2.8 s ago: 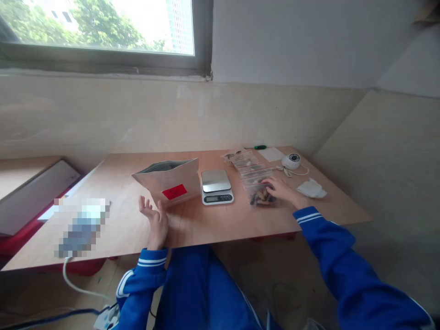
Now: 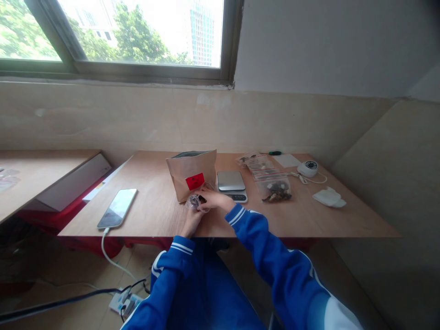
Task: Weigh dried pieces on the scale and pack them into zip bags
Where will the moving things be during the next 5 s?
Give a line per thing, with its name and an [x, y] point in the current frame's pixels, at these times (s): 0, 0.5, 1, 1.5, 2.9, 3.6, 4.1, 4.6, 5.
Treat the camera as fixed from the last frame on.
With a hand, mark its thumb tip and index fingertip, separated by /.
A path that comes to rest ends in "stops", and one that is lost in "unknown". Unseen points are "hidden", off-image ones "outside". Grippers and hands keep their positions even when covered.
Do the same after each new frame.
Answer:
bunch of dark dried pieces: hidden [206, 196] [205, 190] [209, 192] [189, 157] hidden hidden hidden hidden
left hand: [208, 207]/[203, 196] [207, 203]/[202, 193] [208, 201]/[204, 189] [207, 201]/[205, 190] [202, 199]/[201, 190] [203, 203]/[200, 199] [201, 204]/[200, 201] [201, 207]/[198, 203] [203, 208]/[201, 200]

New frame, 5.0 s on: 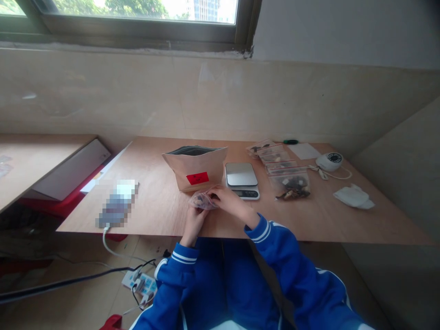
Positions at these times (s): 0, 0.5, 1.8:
bunch of dark dried pieces: [212, 196] [213, 193] [193, 141]
right hand: [212, 199]/[204, 199] [218, 194]/[208, 192] [200, 138]/[184, 137]

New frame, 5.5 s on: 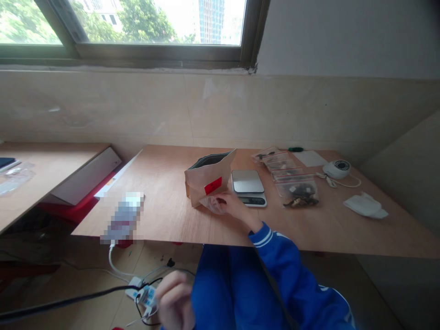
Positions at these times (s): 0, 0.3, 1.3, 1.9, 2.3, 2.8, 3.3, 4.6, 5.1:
clear zip bag: [214, 204] [215, 205] [213, 198] [213, 197] [212, 199] [221, 222] [216, 213] [216, 203] [213, 212]
bunch of brown dried pieces: hidden [222, 201] [215, 147] [209, 164] hidden hidden hidden hidden hidden
right hand: [218, 204]/[209, 204] [218, 204]/[212, 203] [210, 146]/[211, 141] [208, 163]/[201, 165] [214, 163]/[203, 162] [210, 203]/[200, 205] [211, 196]/[206, 199] [219, 189]/[226, 191] [226, 192]/[226, 198]

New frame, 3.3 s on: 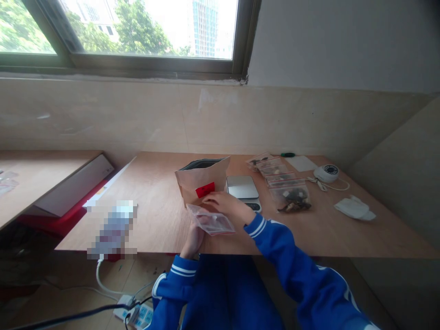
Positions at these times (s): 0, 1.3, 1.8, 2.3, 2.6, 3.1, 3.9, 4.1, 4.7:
brown paper pouch with red label: [202, 182] [202, 182] [202, 182] [202, 182] [200, 179] [203, 170] [205, 179] stops
clear zip bag: [212, 220] [211, 210] [208, 220] [162, 221] [163, 216] [164, 209] stops
clear zip bag: [291, 196] [291, 196] [291, 196] [291, 196] [291, 196] [291, 196] [291, 196] [293, 195] [284, 203]
left hand: [208, 217]/[208, 217] [204, 216]/[202, 207] [193, 224]/[196, 221] [151, 231]/[138, 227] [179, 218]/[172, 209] [182, 213]/[176, 204] [182, 214]/[176, 204] [181, 213]/[177, 204] [237, 244]/[244, 242]
right hand: [206, 203]/[202, 206] [214, 196]/[221, 198] [221, 199]/[222, 205] [216, 179]/[221, 158] [206, 168]/[207, 156] [215, 159]/[208, 156] [262, 171]/[259, 165] [271, 192]/[273, 180] [279, 203]/[272, 205]

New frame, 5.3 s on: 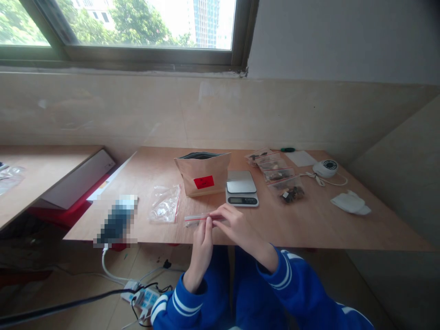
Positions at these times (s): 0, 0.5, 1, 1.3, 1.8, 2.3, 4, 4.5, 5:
clear zip bag: [201, 221] [205, 213] [225, 202] [219, 203] [209, 201] [209, 202] hidden [192, 220] [199, 214]
left hand: [209, 220]/[215, 218] [212, 210]/[214, 218] [201, 219]/[215, 229] [226, 212]/[222, 197] [218, 207]/[214, 198] unknown
right hand: [214, 218]/[209, 219] [216, 212]/[214, 219] [234, 184]/[231, 185] [227, 184]/[223, 182] [214, 207]/[208, 197] [217, 199]/[208, 200] [213, 159]/[200, 155] [200, 205]/[192, 203] [204, 208]/[204, 207]

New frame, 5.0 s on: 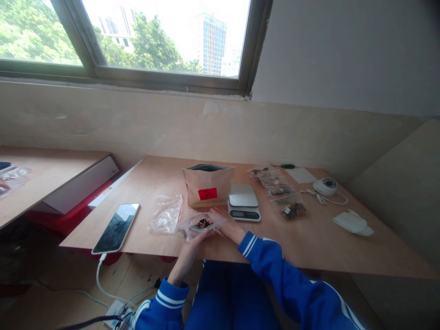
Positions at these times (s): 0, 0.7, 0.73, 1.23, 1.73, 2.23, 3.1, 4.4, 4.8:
clear zip bag: [202, 226] [211, 217] [211, 216] [212, 223] [210, 217] [209, 218] [216, 214] [220, 211] [220, 211]
bunch of brown dried pieces: hidden hidden hidden hidden hidden [216, 223] hidden [227, 172] [212, 168]
right hand: [206, 221]/[206, 220] [216, 172]/[210, 171] [219, 174]/[211, 172] [212, 220]/[197, 219] [210, 221]/[201, 218] [210, 232]/[206, 227] unknown

